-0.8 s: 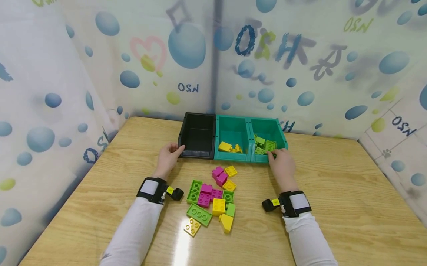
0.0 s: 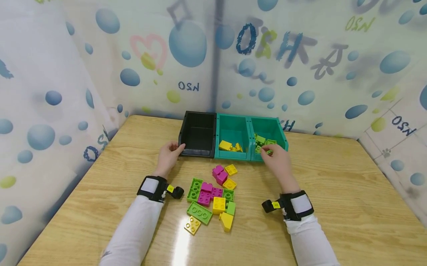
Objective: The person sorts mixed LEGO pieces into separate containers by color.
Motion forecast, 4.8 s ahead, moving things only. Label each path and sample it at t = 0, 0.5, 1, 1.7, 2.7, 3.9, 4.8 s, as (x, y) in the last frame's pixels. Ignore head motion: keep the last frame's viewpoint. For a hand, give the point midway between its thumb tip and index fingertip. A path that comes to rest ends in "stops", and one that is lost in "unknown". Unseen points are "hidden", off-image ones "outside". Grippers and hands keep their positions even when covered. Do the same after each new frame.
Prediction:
left hand: (179, 146) (179, 146) (178, 146) (179, 146) (176, 137) (201, 191) (197, 191)
right hand: (258, 150) (231, 167) (258, 157) (281, 153) (279, 156) stops

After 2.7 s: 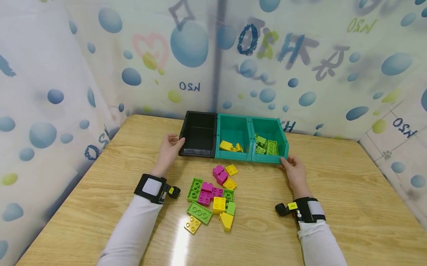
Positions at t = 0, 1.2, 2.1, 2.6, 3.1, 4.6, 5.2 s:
long green LEGO brick: (195, 190) (195, 190) (197, 186) (197, 173) (207, 158) (255, 138) (263, 135)
left hand: (177, 137) (202, 191) (198, 191) (199, 174) (208, 158) (257, 138) (263, 143)

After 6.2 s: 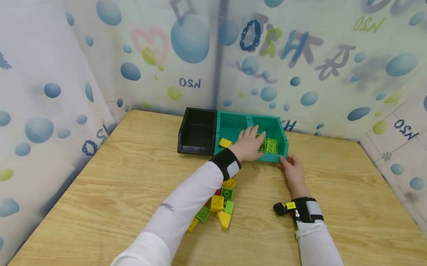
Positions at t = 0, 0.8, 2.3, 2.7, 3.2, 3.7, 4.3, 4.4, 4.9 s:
small pink LEGO brick: (206, 186) (206, 186) (205, 186) (206, 185) (204, 184) (201, 175) (197, 150) (199, 145) (202, 138)
left hand: (261, 143) (229, 160) (206, 190) (207, 190) (206, 190) (204, 181) (197, 152) (198, 147) (200, 139)

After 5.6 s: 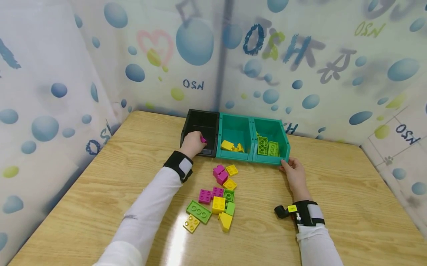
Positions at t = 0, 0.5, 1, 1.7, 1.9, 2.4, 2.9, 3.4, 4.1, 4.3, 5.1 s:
square pink LEGO brick: (205, 197) (205, 197) (205, 197) (205, 197) (205, 197) (205, 197) (208, 196) (210, 193) (209, 193) (209, 193) (207, 175)
left hand: (200, 142) (202, 141) (203, 140) (209, 165) (212, 173) (210, 180) (210, 197) (212, 195) (208, 198) (205, 198) (209, 175)

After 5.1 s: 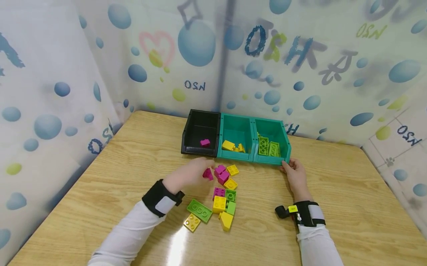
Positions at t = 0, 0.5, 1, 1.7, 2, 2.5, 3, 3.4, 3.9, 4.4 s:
square pink LEGO brick: (208, 174) (203, 150) (203, 142) hidden hidden hidden hidden (195, 141) stops
left hand: (210, 174) (203, 150) (201, 142) (200, 140) (199, 142) (202, 137) (207, 140) (217, 161) (223, 175) (221, 174)

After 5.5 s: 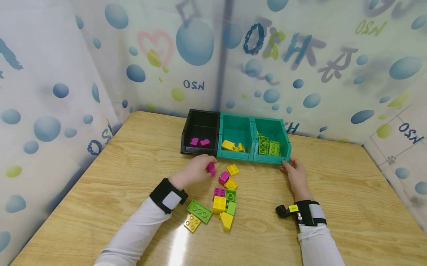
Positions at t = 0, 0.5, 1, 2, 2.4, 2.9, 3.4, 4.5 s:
chunky pink LEGO brick: (211, 168) (209, 164) (207, 158) (204, 133) (204, 133) (207, 137) stops
left hand: (212, 169) (209, 164) (207, 158) (201, 133) (201, 133) (203, 137) (203, 133) (210, 151)

